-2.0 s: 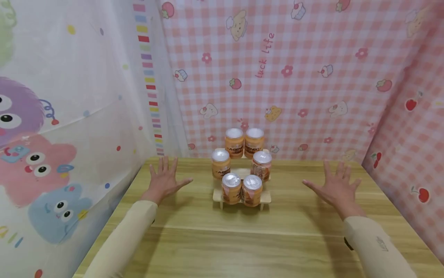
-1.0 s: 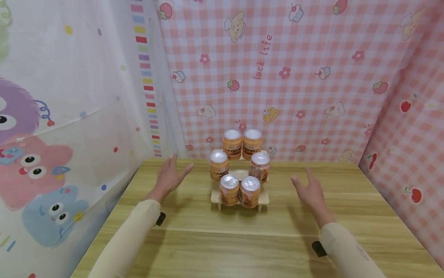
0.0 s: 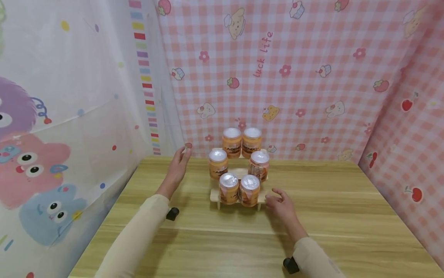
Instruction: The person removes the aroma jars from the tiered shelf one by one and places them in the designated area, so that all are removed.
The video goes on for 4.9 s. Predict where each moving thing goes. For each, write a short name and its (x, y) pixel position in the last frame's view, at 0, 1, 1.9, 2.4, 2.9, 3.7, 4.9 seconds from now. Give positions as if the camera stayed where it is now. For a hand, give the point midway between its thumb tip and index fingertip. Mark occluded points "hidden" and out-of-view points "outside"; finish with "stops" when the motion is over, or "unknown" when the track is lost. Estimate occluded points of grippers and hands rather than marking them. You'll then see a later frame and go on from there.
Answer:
orange aroma jar with silver lid: (232, 142) (232, 142) (232, 142) (224, 124) (184, 152) (207, 212) (214, 216)
left hand: (188, 147) (219, 131) (231, 137) (221, 119) (184, 146) (206, 205) (203, 180)

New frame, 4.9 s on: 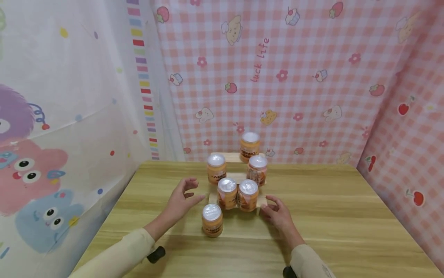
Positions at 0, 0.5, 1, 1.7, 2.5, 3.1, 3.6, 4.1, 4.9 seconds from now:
orange aroma jar with silver lid: (250, 146) (250, 146) (250, 147) (249, 142) (208, 129) (181, 178) (184, 212) (190, 219) (190, 220)
left hand: (201, 184) (232, 141) (248, 134) (249, 135) (209, 122) (182, 171) (186, 204) (191, 208) (198, 163)

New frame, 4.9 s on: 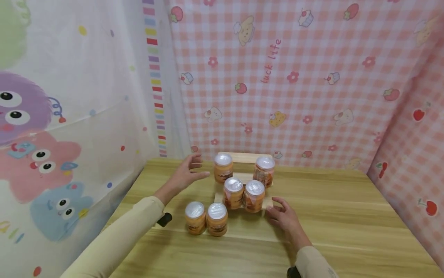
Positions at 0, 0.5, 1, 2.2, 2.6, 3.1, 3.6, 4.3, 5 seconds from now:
orange aroma jar with silver lid: (223, 168) (224, 166) (224, 167) (191, 168) (177, 185) (173, 207) (174, 216) (178, 221) (178, 221)
left hand: (205, 162) (222, 159) (224, 162) (190, 162) (178, 179) (174, 201) (176, 204) (190, 160) (219, 150)
right hand: (266, 200) (267, 200) (267, 199) (267, 199) (267, 200) (267, 200) (266, 199) (267, 199) (282, 181)

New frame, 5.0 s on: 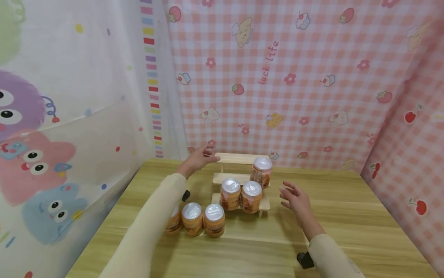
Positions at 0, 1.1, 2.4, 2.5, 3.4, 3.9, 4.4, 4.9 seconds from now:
peach aroma jar with silver lid: (262, 171) (262, 171) (251, 227) (245, 229) (238, 226) stops
peach aroma jar with silver lid: (251, 197) (251, 197) (251, 197) (251, 197) (251, 197) (252, 196) (263, 200) (265, 223)
right hand: (279, 182) (262, 163) (251, 216) (244, 217) (258, 199) (249, 187) (260, 191) (263, 213)

